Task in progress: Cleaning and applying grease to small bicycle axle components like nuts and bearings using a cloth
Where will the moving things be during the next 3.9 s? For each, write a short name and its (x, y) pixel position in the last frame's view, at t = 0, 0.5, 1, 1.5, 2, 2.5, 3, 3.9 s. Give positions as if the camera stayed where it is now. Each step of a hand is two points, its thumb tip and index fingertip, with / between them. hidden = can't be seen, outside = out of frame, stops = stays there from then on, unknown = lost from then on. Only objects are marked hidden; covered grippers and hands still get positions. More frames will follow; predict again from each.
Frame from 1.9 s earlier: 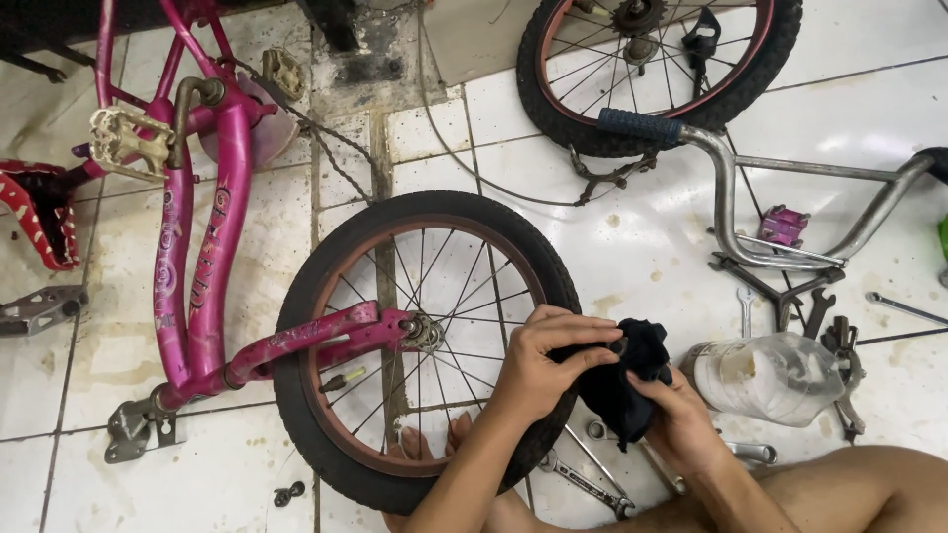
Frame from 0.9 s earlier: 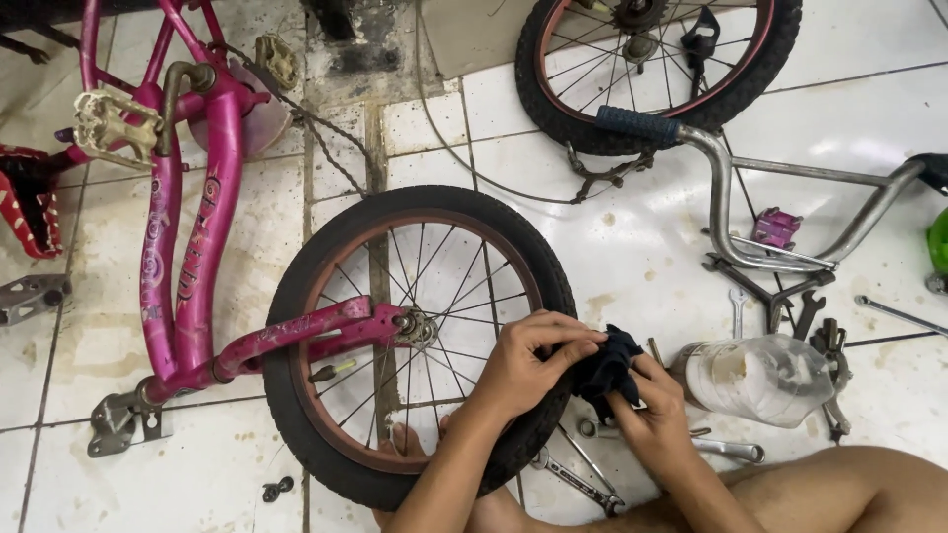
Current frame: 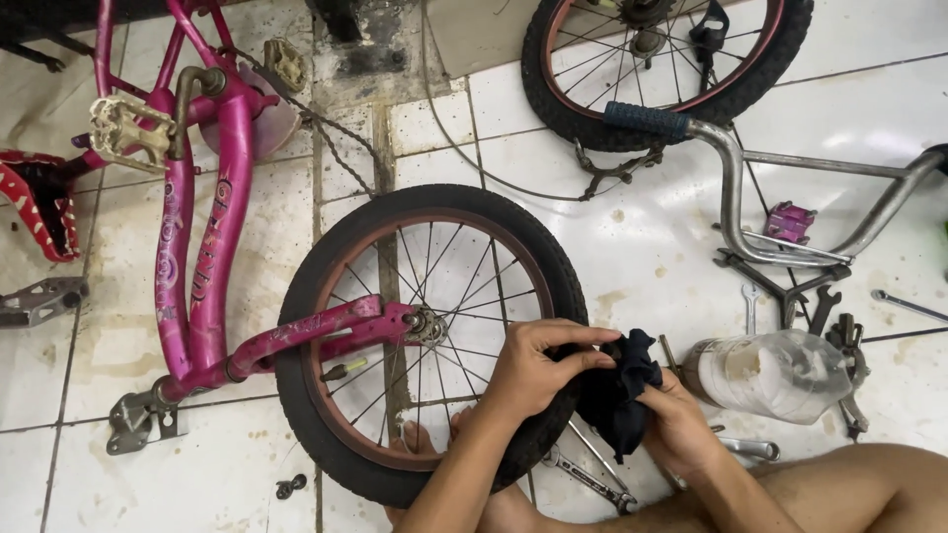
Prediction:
dark navy cloth: (621, 388) (621, 378) (628, 369) (621, 367) stops
small metal axle washer: hidden hidden (604, 333) (610, 342) (613, 338) (615, 343) (624, 336) (622, 335)
left hand: (608, 365)/(613, 334) (615, 361)/(605, 343) (611, 353)/(607, 332) (613, 355)/(619, 332) (606, 344)/(598, 332) (606, 341)/(599, 331) (613, 357)/(622, 331) (611, 350)/(623, 316)
right hand: (632, 383)/(621, 382) (618, 388)/(604, 391) (636, 383)/(620, 379) (636, 363)/(620, 364) (645, 360)/(615, 352) (624, 365)/(606, 362) (627, 356)/(614, 349) (630, 353)/(613, 355)

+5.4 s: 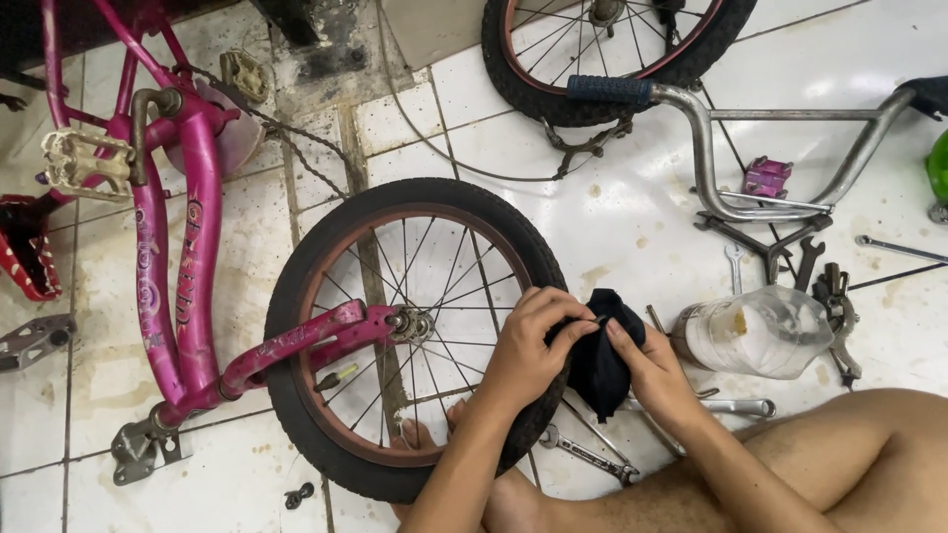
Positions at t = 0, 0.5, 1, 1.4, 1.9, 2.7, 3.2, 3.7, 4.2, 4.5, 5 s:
dark navy cloth: (604, 352) (609, 349) (614, 343) (599, 356) (598, 343) (676, 279) stops
small metal axle washer: (600, 320) (602, 325) (604, 327) (607, 322) (605, 325) (742, 338) (759, 353) (763, 338) (811, 329) (805, 330) hidden
small yellow sponge: (727, 323) (727, 323) (727, 323) (727, 323) (727, 323) (727, 323) (750, 318) (777, 311) (812, 304) (833, 296) (808, 315)
left hand: (594, 322)/(593, 320) (596, 327)/(595, 327) (598, 328)/(596, 329) (598, 326)/(594, 330) (598, 323)/(594, 330) (726, 345)/(718, 349) (743, 362)/(742, 365) (739, 337)/(733, 344) (785, 329)/(785, 332) (783, 330)/(780, 337) (772, 329)/(755, 325)
right hand: (617, 329)/(595, 339) (619, 329)/(599, 342) (623, 331)/(604, 337) (597, 364)/(604, 361) (620, 320)/(594, 325) (810, 355)/(759, 338) (766, 343)/(777, 343) (771, 341)/(770, 339) (856, 322)/(818, 305) (856, 318)/(834, 287) (847, 341)/(830, 318)

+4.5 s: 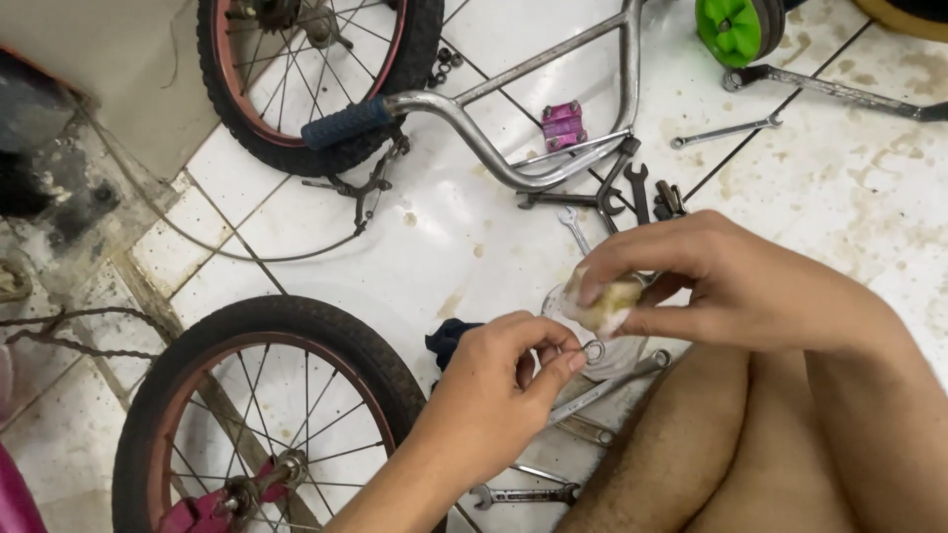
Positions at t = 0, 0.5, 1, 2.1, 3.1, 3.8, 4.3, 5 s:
dark navy cloth: (447, 341) (447, 341) (447, 341) (447, 341) (447, 341) (447, 341) (453, 405) (452, 397)
small metal axle washer: (592, 351) hidden hidden (582, 359) (566, 357) (512, 330) (423, 378) (394, 414)
small yellow sponge: (604, 301) (588, 331) (601, 338) (602, 326) hidden (570, 343) stops
left hand: (570, 363)/(576, 367) (565, 362)/(556, 355) (563, 372)/(561, 362) (565, 374)/(563, 372) (557, 375)/(559, 371) (497, 351)/(500, 345) (405, 394)/(414, 390) (379, 414)/(387, 421)
right hand: (618, 334)/(586, 306) (620, 363)/(589, 350) (613, 376)/(600, 369) (622, 375)/(603, 357) (593, 375)/(579, 369) (537, 328)/(513, 294) (459, 396)/(456, 377) (457, 398)/(429, 380)

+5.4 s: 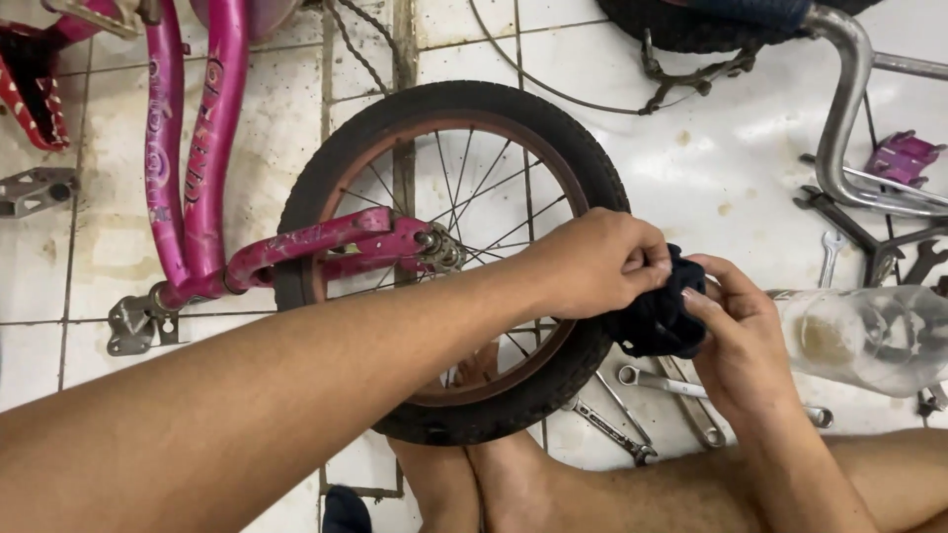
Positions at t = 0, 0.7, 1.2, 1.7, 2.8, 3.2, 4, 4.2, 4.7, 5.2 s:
dark navy cloth: (658, 311) (664, 311) (661, 339) (652, 347) (640, 317) (636, 317) (632, 331) (635, 332) (645, 312) (643, 303)
small metal axle washer: (684, 274) (667, 284) hidden hidden hidden hidden (625, 321) (624, 316) hidden hidden
left hand: (657, 273)/(649, 284) (646, 274)/(648, 283) (640, 298)/(632, 311) (636, 304)/(618, 323) (629, 300)/(624, 294) (622, 308)/(615, 307) (639, 342)/(613, 315) (636, 334)/(623, 320) (612, 307)/(628, 276) (612, 313)/(640, 288)
right hand: (687, 301)/(685, 263) (703, 290)/(676, 258) (684, 315)/(667, 283) (656, 336)/(655, 294) (664, 311)/(664, 271) (658, 316)/(661, 275) (641, 334)/(649, 295) (647, 333)/(653, 291) (665, 308)/(671, 270) (658, 312)/(664, 269)

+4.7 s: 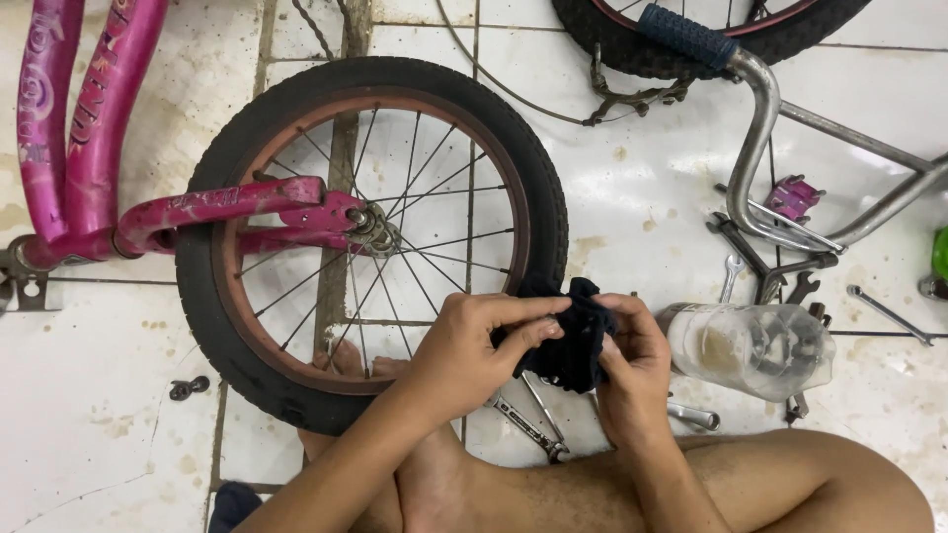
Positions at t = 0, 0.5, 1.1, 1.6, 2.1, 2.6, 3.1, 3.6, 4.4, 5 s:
dark navy cloth: (572, 338) (570, 329) (578, 328) (562, 339) (563, 358) (553, 356) (559, 360) (554, 362) (556, 363) (559, 392)
left hand: (549, 334)/(566, 304) (548, 339)/(575, 317) (557, 332)/(572, 287) (541, 334)/(570, 322) (564, 349)/(580, 323) (547, 326)/(565, 319) (556, 315)/(555, 316) (553, 320)/(555, 318) (556, 324)/(552, 331) (585, 363)/(573, 363)
right hand: (591, 336)/(598, 301) (584, 339)/(592, 299) (582, 330)/(601, 296) (578, 339)/(582, 306) (584, 335)/(581, 325) (569, 340)/(567, 323) (588, 318)/(557, 317) (575, 324)/(554, 320) (572, 330)/(555, 321) (560, 349)/(566, 331)

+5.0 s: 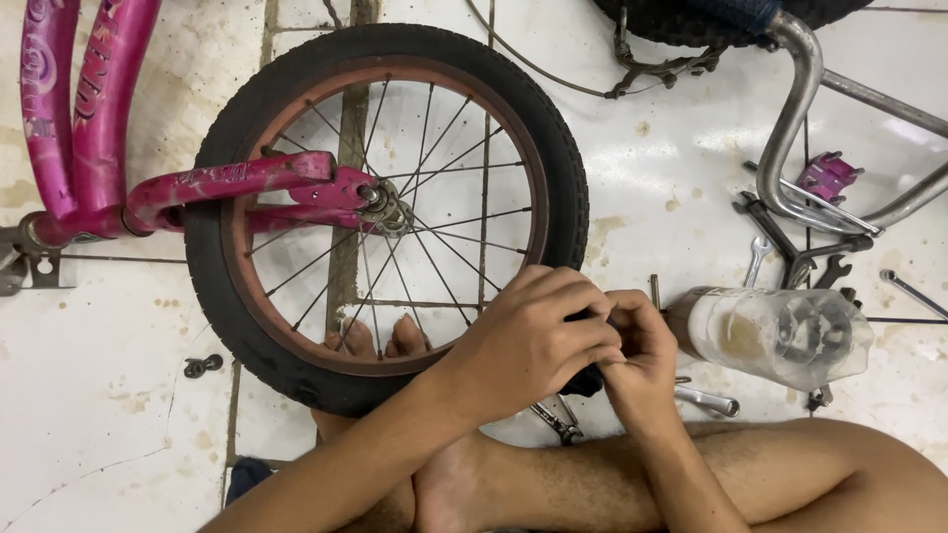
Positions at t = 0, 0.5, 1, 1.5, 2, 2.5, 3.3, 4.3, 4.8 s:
dark navy cloth: (584, 376) (585, 335) (596, 324) (602, 321) (611, 324) (605, 320) (600, 323) (598, 323) (584, 329)
left hand: (616, 348)/(602, 347) (589, 310)/(580, 309) (597, 305)/(595, 305) (602, 319)/(607, 293) (605, 315)/(609, 274) (591, 306)/(597, 290) (586, 309)/(588, 306) (588, 319)/(583, 318) (545, 336)/(546, 324)
right hand: (586, 333)/(593, 314) (607, 313)/(605, 300) (618, 308)/(621, 292) (624, 306)/(633, 288) (633, 308)/(642, 290) (612, 309)/(625, 296) (608, 313)/(617, 295) (596, 321)/(616, 303) (596, 341)/(610, 308)

